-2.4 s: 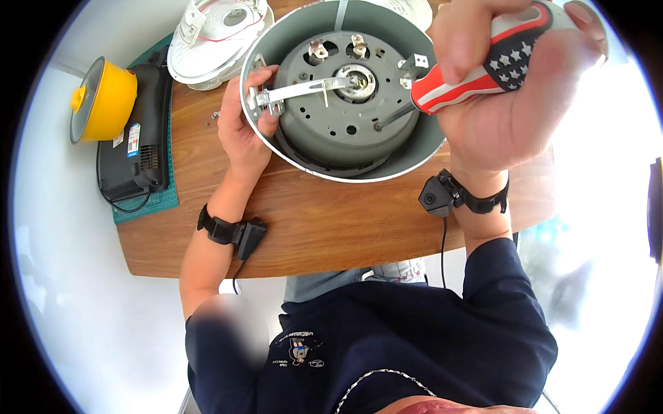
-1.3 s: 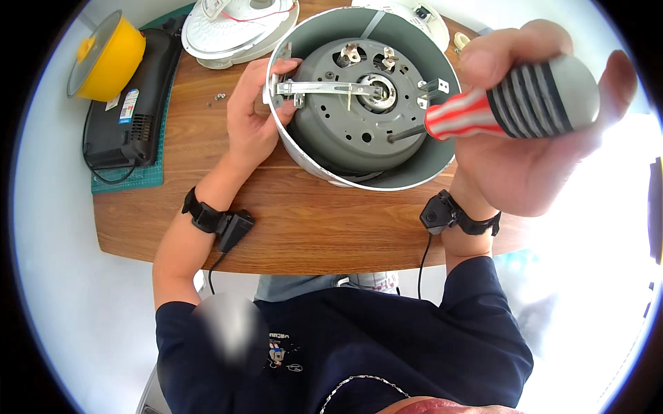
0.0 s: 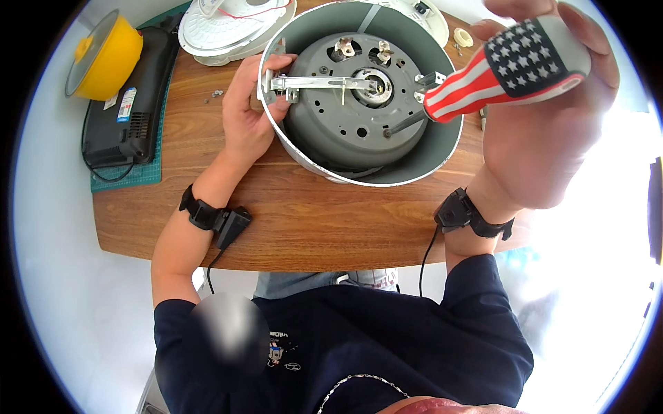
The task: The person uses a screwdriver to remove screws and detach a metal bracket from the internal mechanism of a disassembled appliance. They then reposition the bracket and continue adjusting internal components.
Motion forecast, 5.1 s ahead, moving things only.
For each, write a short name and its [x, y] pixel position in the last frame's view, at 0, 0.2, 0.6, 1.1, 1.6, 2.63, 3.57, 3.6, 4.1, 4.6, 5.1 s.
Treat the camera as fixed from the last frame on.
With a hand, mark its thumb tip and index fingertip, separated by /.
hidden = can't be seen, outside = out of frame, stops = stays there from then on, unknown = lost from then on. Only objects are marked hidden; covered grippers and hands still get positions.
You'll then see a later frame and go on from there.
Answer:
stars-and-stripes screwdriver: [489, 77] [485, 80] [483, 76] [503, 72] [493, 65] [483, 77] [488, 78] [488, 77] [486, 76] [487, 85] [489, 79]
small metal screw: [386, 134] [384, 135] [384, 134] [399, 122] [401, 129] [389, 136] stops

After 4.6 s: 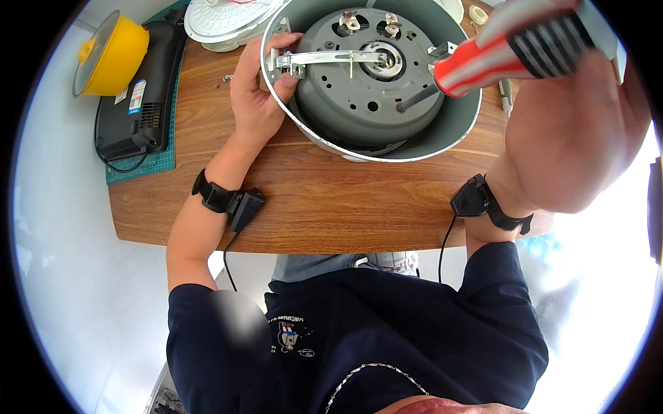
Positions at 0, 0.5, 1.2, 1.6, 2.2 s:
small metal screw: [400, 107] [401, 107] [400, 107] [402, 109] [457, 131]
left hand: [301, 72]/[290, 37] [301, 72]/[291, 37] [295, 76]/[284, 34] [288, 82]/[274, 34] [268, 79]/[272, 42]

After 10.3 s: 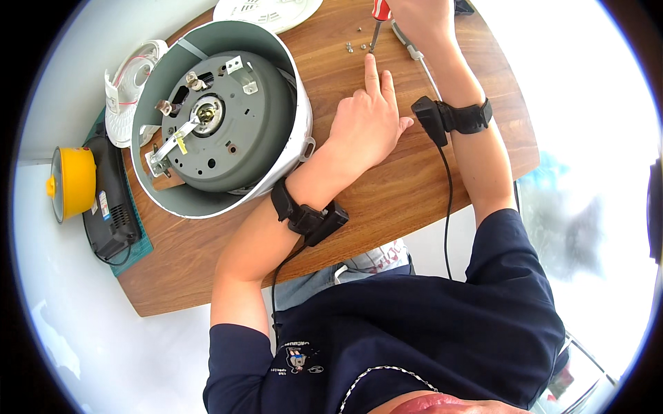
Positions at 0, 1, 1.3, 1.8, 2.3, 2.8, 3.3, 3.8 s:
stars-and-stripes screwdriver: [381, 9] [381, 22] [384, 22] [387, 31] [387, 38] [389, 41] [399, 40] [393, 51]
small metal screw: [371, 52] [371, 58] [373, 58] [376, 65] [376, 72] [376, 75] stops
left hand: [406, 120]/[383, 74] [403, 118]/[385, 74] [401, 118]/[387, 74] [403, 120]/[383, 74] [399, 118]/[375, 78] [401, 117]/[376, 80] [400, 126]/[382, 89] [397, 130]/[385, 96]

